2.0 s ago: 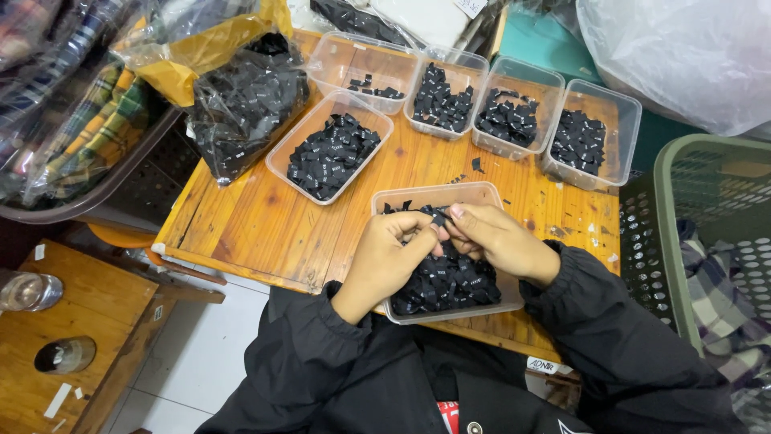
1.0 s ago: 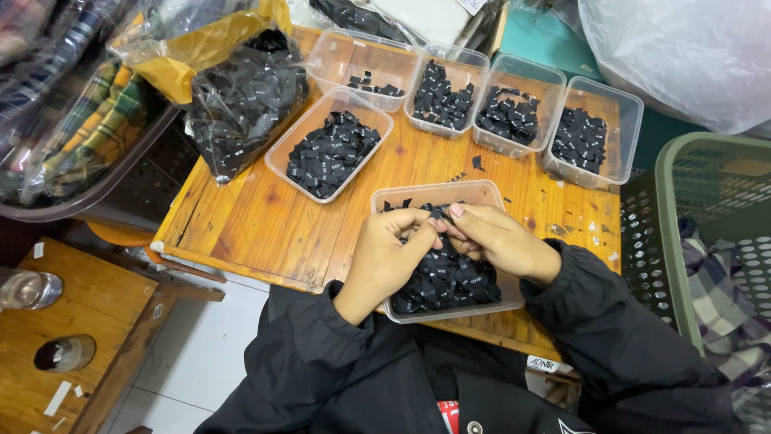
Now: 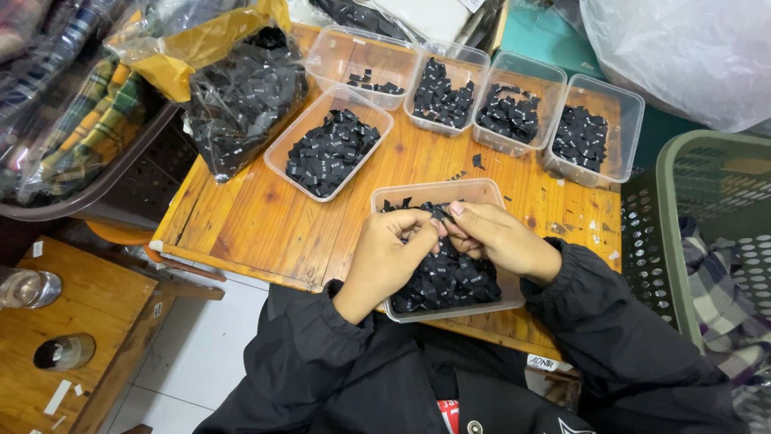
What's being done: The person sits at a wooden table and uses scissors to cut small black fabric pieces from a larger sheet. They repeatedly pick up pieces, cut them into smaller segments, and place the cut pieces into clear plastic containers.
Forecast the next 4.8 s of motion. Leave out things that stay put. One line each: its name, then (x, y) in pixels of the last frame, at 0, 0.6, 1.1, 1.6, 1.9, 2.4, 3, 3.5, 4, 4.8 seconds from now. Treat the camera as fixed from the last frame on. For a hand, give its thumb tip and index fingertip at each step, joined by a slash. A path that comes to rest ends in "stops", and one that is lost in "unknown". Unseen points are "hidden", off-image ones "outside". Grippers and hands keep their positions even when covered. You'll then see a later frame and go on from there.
black thread snips: (449, 215) (449, 215) (448, 215) (449, 215) (449, 215) (448, 216) (448, 216) (448, 216) (457, 211) (489, 186)
right hand: (451, 203)/(463, 237) (450, 202)/(462, 237) (449, 202)/(463, 238) (450, 202)/(462, 237) (449, 202)/(461, 237) (449, 202)/(465, 239) (449, 202)/(463, 237) (449, 204)/(466, 240) (461, 194)/(457, 230) (465, 192)/(460, 193)

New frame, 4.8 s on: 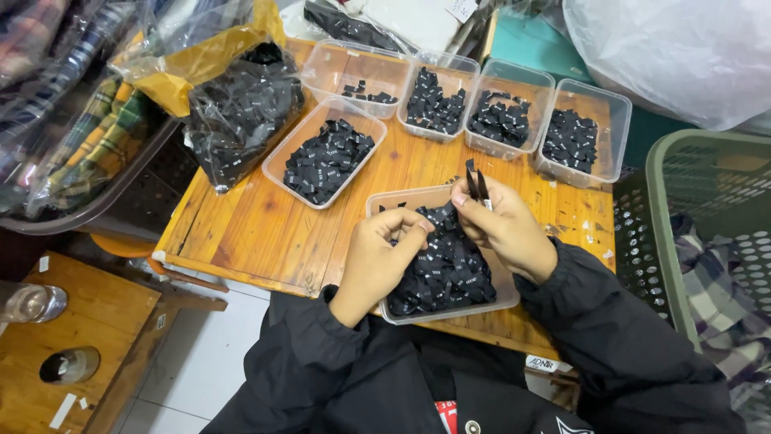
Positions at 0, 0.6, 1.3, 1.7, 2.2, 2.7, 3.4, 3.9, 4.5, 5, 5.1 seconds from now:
black thread snips: (478, 189) (474, 196) (470, 204) (471, 202) (449, 217) (443, 234) stops
left hand: (424, 223)/(433, 230) (426, 224)/(430, 220) (416, 217)/(422, 215) (437, 230)/(432, 221) (428, 227)/(426, 223) (430, 240)/(424, 241) stops
right hand: (456, 195)/(451, 196) (448, 200)/(445, 202) (439, 215)/(438, 210) (445, 216)/(445, 212) (440, 218)/(438, 245) (441, 214)/(450, 261) (439, 217)/(458, 258) stops

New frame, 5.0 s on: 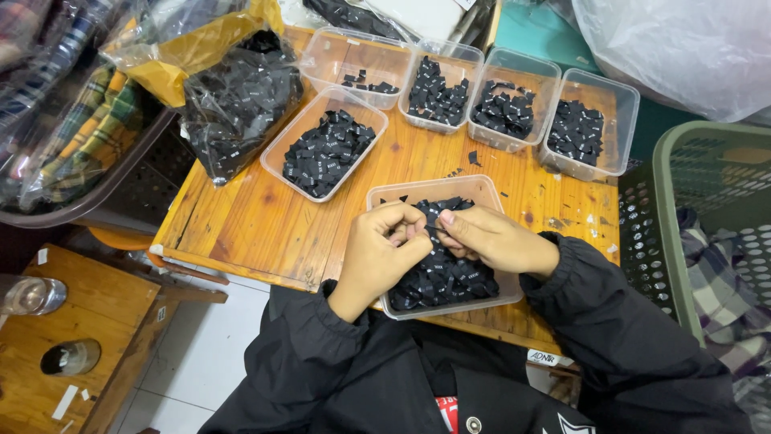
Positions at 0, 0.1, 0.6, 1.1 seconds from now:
black thread snips: (441, 229) (441, 229) (441, 229) (466, 208)
right hand: (439, 212)/(464, 249) (440, 211)/(465, 249) (440, 212)/(467, 247) (439, 217)/(434, 227)

